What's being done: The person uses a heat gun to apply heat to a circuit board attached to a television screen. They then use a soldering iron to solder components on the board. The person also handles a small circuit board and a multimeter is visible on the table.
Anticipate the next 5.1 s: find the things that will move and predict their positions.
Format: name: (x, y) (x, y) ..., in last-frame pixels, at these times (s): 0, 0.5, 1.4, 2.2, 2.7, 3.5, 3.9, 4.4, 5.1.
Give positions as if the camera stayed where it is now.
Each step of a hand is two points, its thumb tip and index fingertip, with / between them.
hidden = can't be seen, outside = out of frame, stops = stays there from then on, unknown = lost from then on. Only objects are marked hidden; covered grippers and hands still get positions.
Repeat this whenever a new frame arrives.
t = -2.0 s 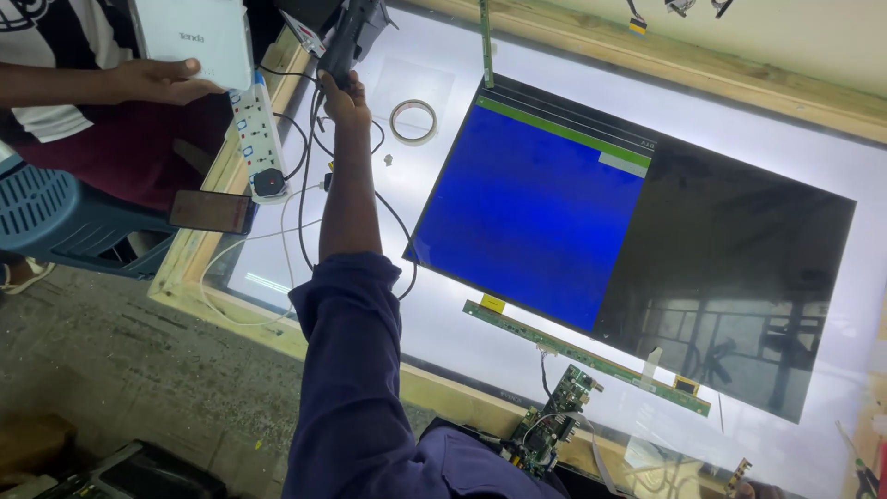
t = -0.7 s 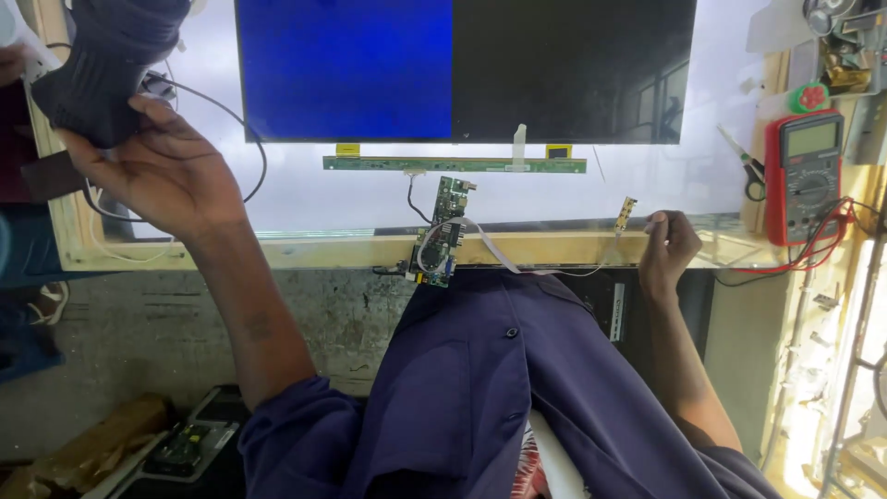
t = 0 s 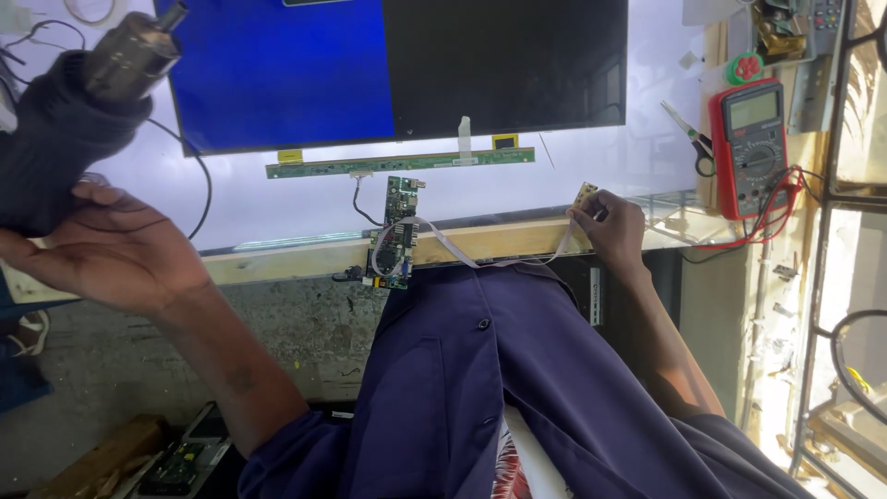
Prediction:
black heat gun with metal nozzle: (76, 119) (194, 122) (235, 99) (266, 108) (265, 109) (316, 100) (341, 95) (428, 91) (461, 118)
left hand: (23, 256)/outside (106, 231)/(85, 178) (141, 178)/(129, 130) (166, 169)/(166, 123) (167, 169)/(165, 125) (213, 140)/(224, 98) (231, 133)/(234, 92) (372, 110)/(372, 80) (431, 136)/(418, 106)
right hand: (570, 212)/(586, 215) (572, 209)/(589, 214) (577, 213)/(586, 215) (524, 176)/(529, 155) (516, 174)/(521, 149) (517, 164)/(517, 152) (510, 159)/(523, 154) (516, 152)/(521, 156) (522, 158)/(520, 162)

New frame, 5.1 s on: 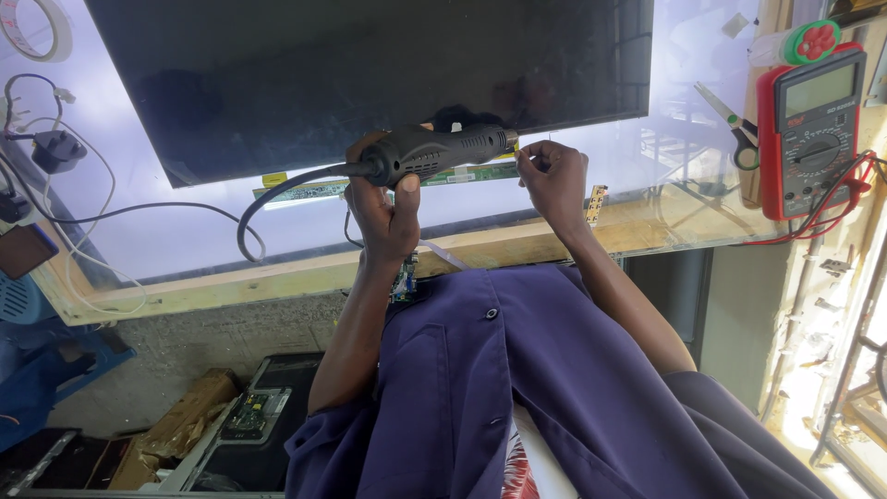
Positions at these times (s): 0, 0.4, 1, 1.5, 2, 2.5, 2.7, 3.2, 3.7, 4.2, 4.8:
black heat gun with metal nozzle: (435, 150) (435, 151) (433, 152) (431, 153) (425, 155) (419, 159) (418, 159) (412, 160) (408, 161) (406, 162) (43, 213)
small yellow flex chip with black centre: (513, 144) (513, 144) (512, 145) (510, 146) (506, 148) (503, 149) (503, 149) (501, 149) (500, 149) (501, 148) (551, 153)
left hand: (401, 177)/(383, 140) (407, 179)/(388, 139) (410, 177)/(389, 135) (401, 185)/(381, 145) (400, 184)/(373, 142) (392, 183)/(363, 139) (390, 187)/(365, 144) (385, 187)/(358, 143) (380, 189)/(347, 145) (377, 192)/(348, 150) outside
right hand: (521, 155)/(519, 158) (520, 155)/(518, 159) (519, 155)/(517, 161) (520, 156)/(517, 161) (520, 156)/(516, 161) (518, 156)/(515, 161) (519, 156)/(514, 161) (518, 155)/(513, 160) (516, 155)/(512, 160) (517, 155)/(513, 160) (566, 155)/(565, 166)

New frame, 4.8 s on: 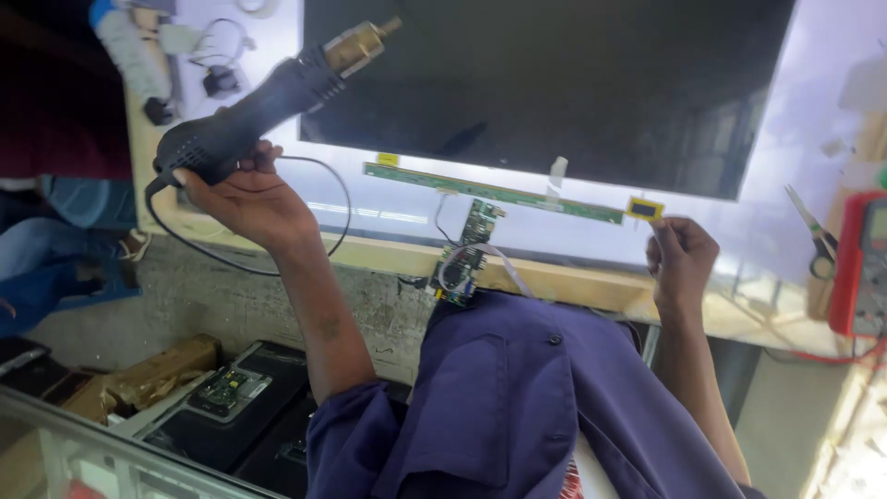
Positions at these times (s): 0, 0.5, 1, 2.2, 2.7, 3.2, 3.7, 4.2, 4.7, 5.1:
black heat gun with metal nozzle: (270, 107) (87, 38) outside hidden hidden hidden hidden hidden hidden hidden
small yellow flex chip with black centre: (644, 209) (604, 234) (587, 280) (669, 268) (716, 267) stops
left hand: (181, 172)/(213, 142) (100, 121)/(115, 91) (114, 4)/outside (344, 222)/(343, 216) (382, 247)/(385, 243) (390, 259)/(395, 252) (388, 265)/(393, 258) (390, 264)/(394, 257) (388, 263)/(393, 256) (372, 256)/(381, 253)
right hand: (657, 216)/(652, 226) (607, 249)/(604, 254) (583, 285)/(580, 291) (672, 283)/(664, 292) (732, 282)/(723, 284) (682, 283)/(685, 281) (654, 280)/(660, 277) (649, 277)/(659, 282) (647, 279)/(659, 283) (640, 276)/(650, 285)

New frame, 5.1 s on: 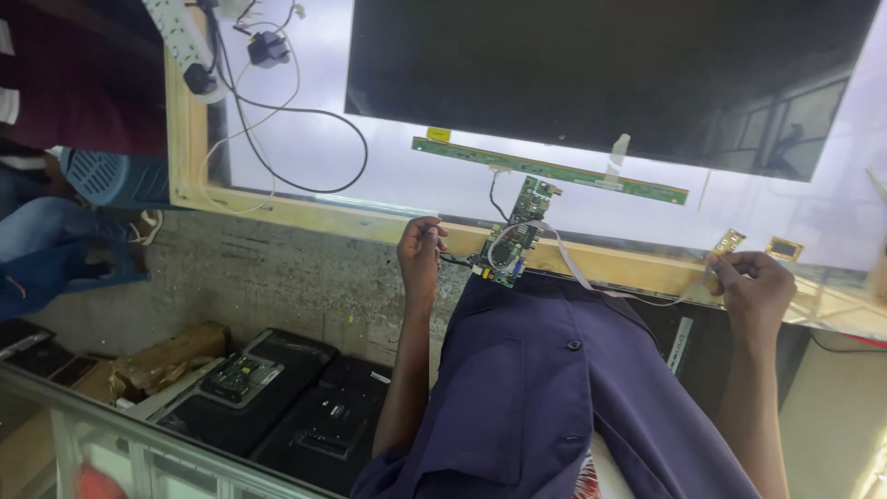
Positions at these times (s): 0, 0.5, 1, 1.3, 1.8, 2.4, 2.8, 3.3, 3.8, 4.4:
left hand: (431, 228)/(439, 225) (437, 158)/(417, 133) (439, 152)/(417, 132) (440, 151)/(418, 133) (443, 149)/(419, 128) (437, 148)/(416, 132) (428, 153)/(412, 135) stops

